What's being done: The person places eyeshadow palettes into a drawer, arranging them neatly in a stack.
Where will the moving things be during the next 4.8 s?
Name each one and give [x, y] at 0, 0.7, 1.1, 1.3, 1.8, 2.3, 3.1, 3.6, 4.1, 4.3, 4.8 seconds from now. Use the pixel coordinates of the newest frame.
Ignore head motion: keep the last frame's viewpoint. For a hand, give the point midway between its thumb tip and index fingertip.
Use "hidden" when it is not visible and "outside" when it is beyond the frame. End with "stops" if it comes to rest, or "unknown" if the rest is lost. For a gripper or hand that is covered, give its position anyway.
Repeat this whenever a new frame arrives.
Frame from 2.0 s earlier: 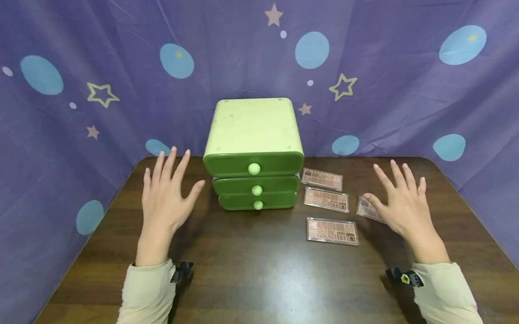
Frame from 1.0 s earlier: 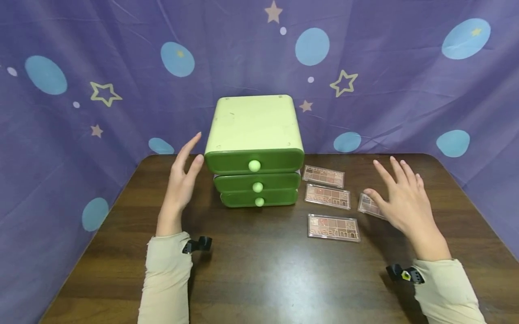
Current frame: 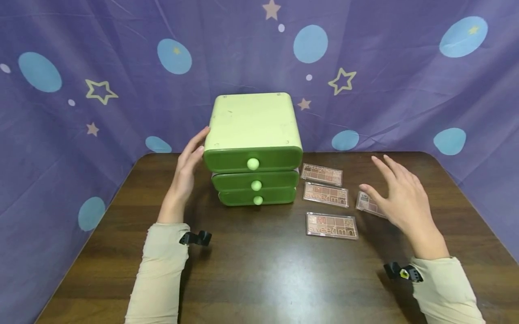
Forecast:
green top drawer with round knob: [252, 159] [252, 159] [252, 159] [252, 159] [252, 159] [252, 159] [252, 161] [251, 170] [251, 177] [251, 181] [253, 190]
right hand: [361, 171] [333, 167] [300, 167] [282, 167] [261, 167] [249, 167] [245, 167] [244, 177] [244, 189] [244, 194] [246, 205]

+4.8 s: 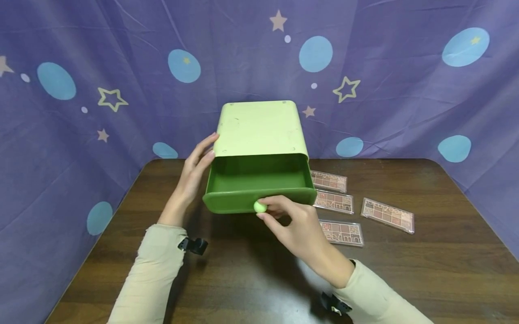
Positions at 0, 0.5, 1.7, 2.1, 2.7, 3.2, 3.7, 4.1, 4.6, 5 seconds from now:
clear-lidded eyeshadow palette: [341, 233] [341, 233] [341, 233] [341, 233] [341, 233] [335, 233] [338, 230] [347, 219] [352, 198] [335, 183]
right hand: [253, 210] [254, 219] [296, 236] [322, 237] [339, 233] [339, 234] [344, 233] [355, 221] [365, 205] [349, 192]

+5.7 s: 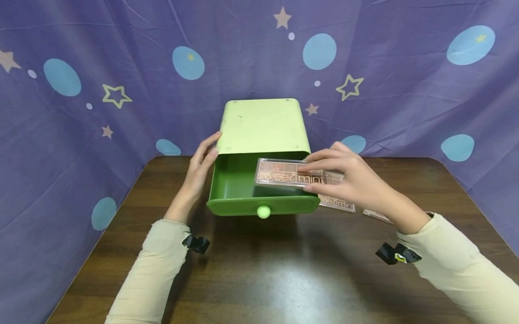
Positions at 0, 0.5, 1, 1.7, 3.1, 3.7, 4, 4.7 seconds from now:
clear-lidded eyeshadow palette: [290, 175] [264, 179] [260, 187] [254, 187] stops
right hand: [297, 181] [269, 184] [263, 191] [262, 190] [320, 179] [339, 187] [341, 190] [334, 201]

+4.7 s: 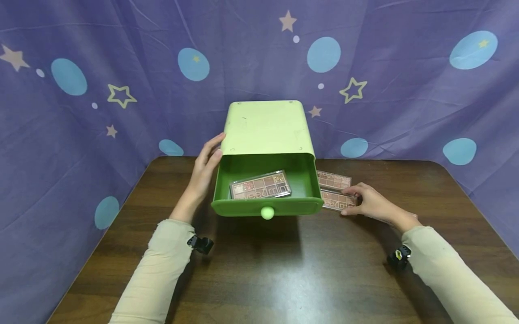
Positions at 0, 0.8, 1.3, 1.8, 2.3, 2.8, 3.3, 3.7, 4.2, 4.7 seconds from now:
clear-lidded eyeshadow palette: [337, 201] [339, 201] [343, 192] [350, 186] [355, 180] [346, 178] [318, 178] [293, 177] [270, 175] [264, 183]
right hand: [336, 203] [337, 203] [342, 196] [354, 191] [361, 187] [350, 186] [323, 185] [300, 184] [276, 182] [267, 185]

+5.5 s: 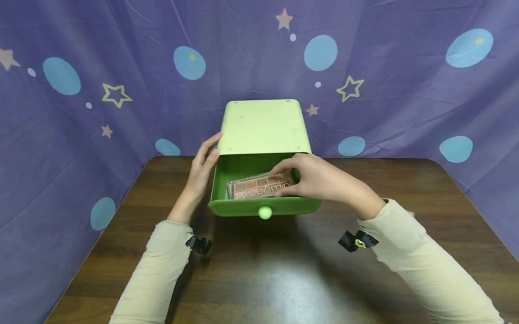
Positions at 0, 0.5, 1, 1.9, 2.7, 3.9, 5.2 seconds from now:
clear-lidded eyeshadow palette: [389, 217] [389, 217] [389, 217] [389, 217] [389, 217] [387, 213] [376, 201]
right hand: [266, 187] [264, 186] [269, 179] [342, 179] [382, 195] [385, 217] [376, 205]

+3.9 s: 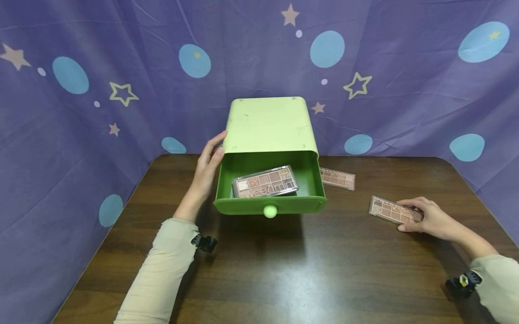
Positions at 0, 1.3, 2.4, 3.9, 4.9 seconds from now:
clear-lidded eyeshadow palette: [396, 212] [386, 200] [370, 183] [287, 175] [266, 181]
right hand: [393, 216] [383, 204] [371, 187] [288, 178] [266, 182]

